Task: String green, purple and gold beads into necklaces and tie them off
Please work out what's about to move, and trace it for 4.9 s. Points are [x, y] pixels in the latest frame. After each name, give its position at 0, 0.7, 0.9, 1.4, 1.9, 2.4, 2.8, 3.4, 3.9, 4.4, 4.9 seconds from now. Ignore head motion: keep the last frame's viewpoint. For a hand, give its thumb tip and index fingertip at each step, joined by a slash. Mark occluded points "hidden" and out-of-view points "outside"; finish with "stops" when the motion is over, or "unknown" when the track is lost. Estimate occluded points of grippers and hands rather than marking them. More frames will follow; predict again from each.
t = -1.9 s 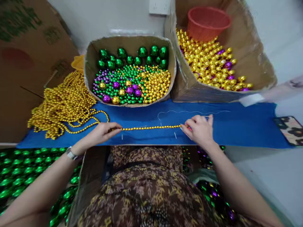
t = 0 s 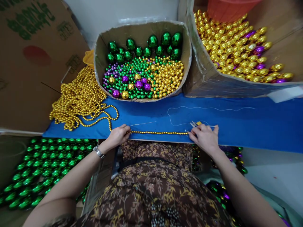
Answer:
short gold bead strand on thread: [159, 133] [170, 112] [180, 111] [240, 106] [233, 107] [232, 107] [234, 107] [246, 107] [241, 109] [245, 109] [258, 110]
long gold bead strand: [78, 101] [90, 91] stops
pink thread snips: [195, 125] [195, 125] [195, 125] [195, 125] [190, 120] [164, 113] [192, 109] [180, 137] [232, 149] [204, 133] [209, 135]
left hand: [129, 132]/[129, 133] [142, 115]/[140, 119] [131, 113]/[127, 116] [120, 106]/[116, 108] [121, 107]/[118, 109] [119, 106]/[116, 109] [133, 110]/[130, 111] [182, 114]/[184, 123] [191, 126]/[187, 128] [195, 125]/[190, 128] [183, 107]/[180, 109]
right hand: [189, 132]/[193, 133] [148, 121]/[146, 115] [151, 117]/[152, 117] [217, 117]/[215, 113] [193, 123]/[189, 121] [161, 115]/[163, 114] [186, 112]/[188, 107] [169, 135]/[166, 134] [214, 150]/[208, 146] [197, 133]/[193, 131] [191, 132]/[193, 127]

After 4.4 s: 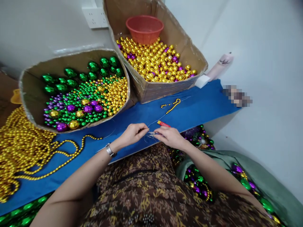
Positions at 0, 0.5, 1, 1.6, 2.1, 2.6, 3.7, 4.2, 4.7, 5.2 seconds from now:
short gold bead strand on thread: [173, 105] [174, 105] [166, 107] [159, 109] [151, 111] [152, 110] [153, 110] [153, 110] [162, 105] [159, 91]
long beading needle: [100, 149] [100, 149] [100, 149] hidden hidden [150, 135] [141, 142] [140, 151] [177, 71] outside
left hand: [148, 130]/[148, 133] [126, 121]/[126, 123] [114, 121]/[114, 122] [109, 121]/[110, 122] [111, 126]/[114, 127] [121, 131]/[123, 131] [122, 130]/[125, 131] [123, 128]/[122, 132] [129, 123]/[129, 125] [139, 118]/[139, 120]
right hand: [155, 135]/[155, 133] [156, 134]/[157, 129] [163, 125]/[164, 121] [116, 143]/[117, 143] [137, 145]/[136, 147] [132, 132]/[131, 130] [131, 137]/[125, 136] [128, 139]/[122, 140] [169, 70]/[172, 75] [179, 36]/[179, 34]

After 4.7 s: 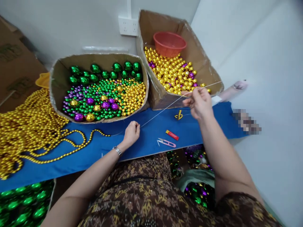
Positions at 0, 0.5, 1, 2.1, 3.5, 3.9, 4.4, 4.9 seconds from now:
short gold bead strand on thread: [179, 115] [181, 103] [164, 118] [159, 121] stops
long beading needle: [203, 88] [239, 29] [217, 18] [141, 122] [135, 125] stops
small green bead: hidden hidden hidden hidden [116, 115] [123, 118] [138, 127] [138, 126]
large gold bead: hidden hidden hidden [93, 108] [93, 108] [93, 108] [97, 105] [107, 111]
left hand: [139, 126]/[138, 128] [150, 123]/[150, 125] [138, 117]/[140, 118] [121, 114]/[122, 115] [114, 111]/[118, 112] [117, 114]/[121, 110] [103, 107]/[101, 101] [107, 112]/[108, 105]
right hand: [192, 85]/[193, 90] [212, 59]/[211, 57] [211, 44]/[200, 41] [147, 125]/[144, 126] [145, 129]/[141, 129] stops

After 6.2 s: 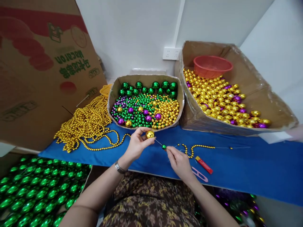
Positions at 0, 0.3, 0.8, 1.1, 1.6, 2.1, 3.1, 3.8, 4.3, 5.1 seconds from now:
long beading needle: [160, 144] [159, 145] [160, 145] [158, 137] [159, 138] [159, 136] [159, 137] [163, 148] [160, 137] [160, 132]
large gold bead: [150, 135] [152, 137] [154, 140] [159, 137] [159, 137] [158, 136] [160, 138] [163, 151] [161, 144] [162, 141]
small purple bead: hidden hidden hidden hidden hidden [146, 120] [146, 126] [159, 150] [157, 143] [160, 141]
left hand: [155, 138]/[149, 130] [156, 141]/[151, 133] [159, 146]/[156, 136] [138, 118]/[140, 117] [133, 116]/[134, 117] [146, 118]/[148, 118] [146, 123]/[147, 123] [157, 145]/[157, 146] [144, 103]/[143, 102] [136, 97]/[139, 95]
right hand: [168, 150]/[164, 149] [167, 151]/[163, 151] [164, 147]/[160, 147] [166, 146]/[163, 146] [167, 145]/[163, 146] [168, 145]/[164, 146] [170, 147]/[167, 145] [171, 150]/[167, 145] [166, 143]/[161, 140] [164, 140]/[159, 135]

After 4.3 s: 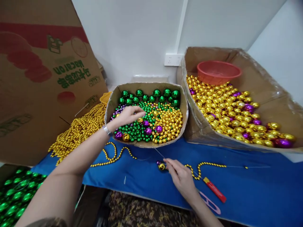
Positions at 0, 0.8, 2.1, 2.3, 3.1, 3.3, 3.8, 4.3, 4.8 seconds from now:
long beading needle: [161, 155] [161, 150] [155, 160] [157, 161] [156, 155] [156, 152] [157, 152] [160, 148] [154, 153]
large gold bead: [162, 166] [163, 165] [160, 172] [162, 173] [162, 174] [163, 172] stops
small purple bead: [158, 163] [161, 161] [157, 173] [160, 178] [158, 173] [159, 172] [161, 175] [162, 176] [164, 179]
large green bead: hidden [137, 113] [144, 151] [146, 153] [158, 159] [160, 159] [161, 159] [165, 159] [159, 161]
small gold bead: hidden hidden hidden hidden hidden hidden hidden [157, 137] [147, 141]
left hand: [144, 115]/[143, 114] [134, 111]/[138, 107] [144, 154]/[148, 141] [147, 158]/[149, 142] [149, 166]/[153, 144] [141, 147]/[143, 138] [147, 138]/[149, 137] [157, 137]/[159, 134] [146, 139]/[146, 137]
right hand: [168, 164]/[163, 159] [165, 160]/[160, 153] [162, 169]/[157, 164] [163, 170]/[158, 165] [164, 169]/[159, 168] [166, 169]/[162, 170] [167, 170]/[163, 171] [170, 171]/[166, 170] [167, 174]/[162, 174]

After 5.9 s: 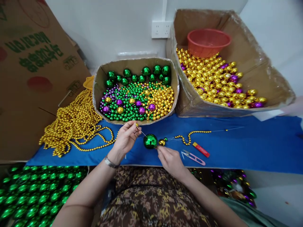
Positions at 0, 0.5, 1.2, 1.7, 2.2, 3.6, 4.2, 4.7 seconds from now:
long beading needle: [145, 135] [144, 135] [154, 137] [157, 130] hidden [156, 133] [158, 137] [158, 129]
small green bead: [166, 139] [166, 139] hidden hidden hidden [168, 131] stops
large gold bead: [162, 143] [162, 143] hidden hidden hidden [164, 129] stops
large green bead: [151, 141] [150, 142] [155, 146] [161, 145] [154, 133] stops
small gold bead: [137, 125] [136, 126] hidden hidden hidden [156, 144] stops
large purple bead: [142, 110] [142, 110] [142, 110] [142, 110] [142, 110] [144, 116] [148, 126] [162, 134]
left hand: [136, 124]/[135, 122] [136, 125]/[134, 123] [146, 134]/[148, 134] [165, 150]/[164, 140] [157, 138]/[159, 126] [144, 116]/[141, 111] [149, 126]/[145, 119] [142, 117]/[143, 115]
right hand: [159, 150]/[155, 151] [159, 152]/[155, 151] [160, 141]/[156, 134] [157, 132]/[152, 133] unknown

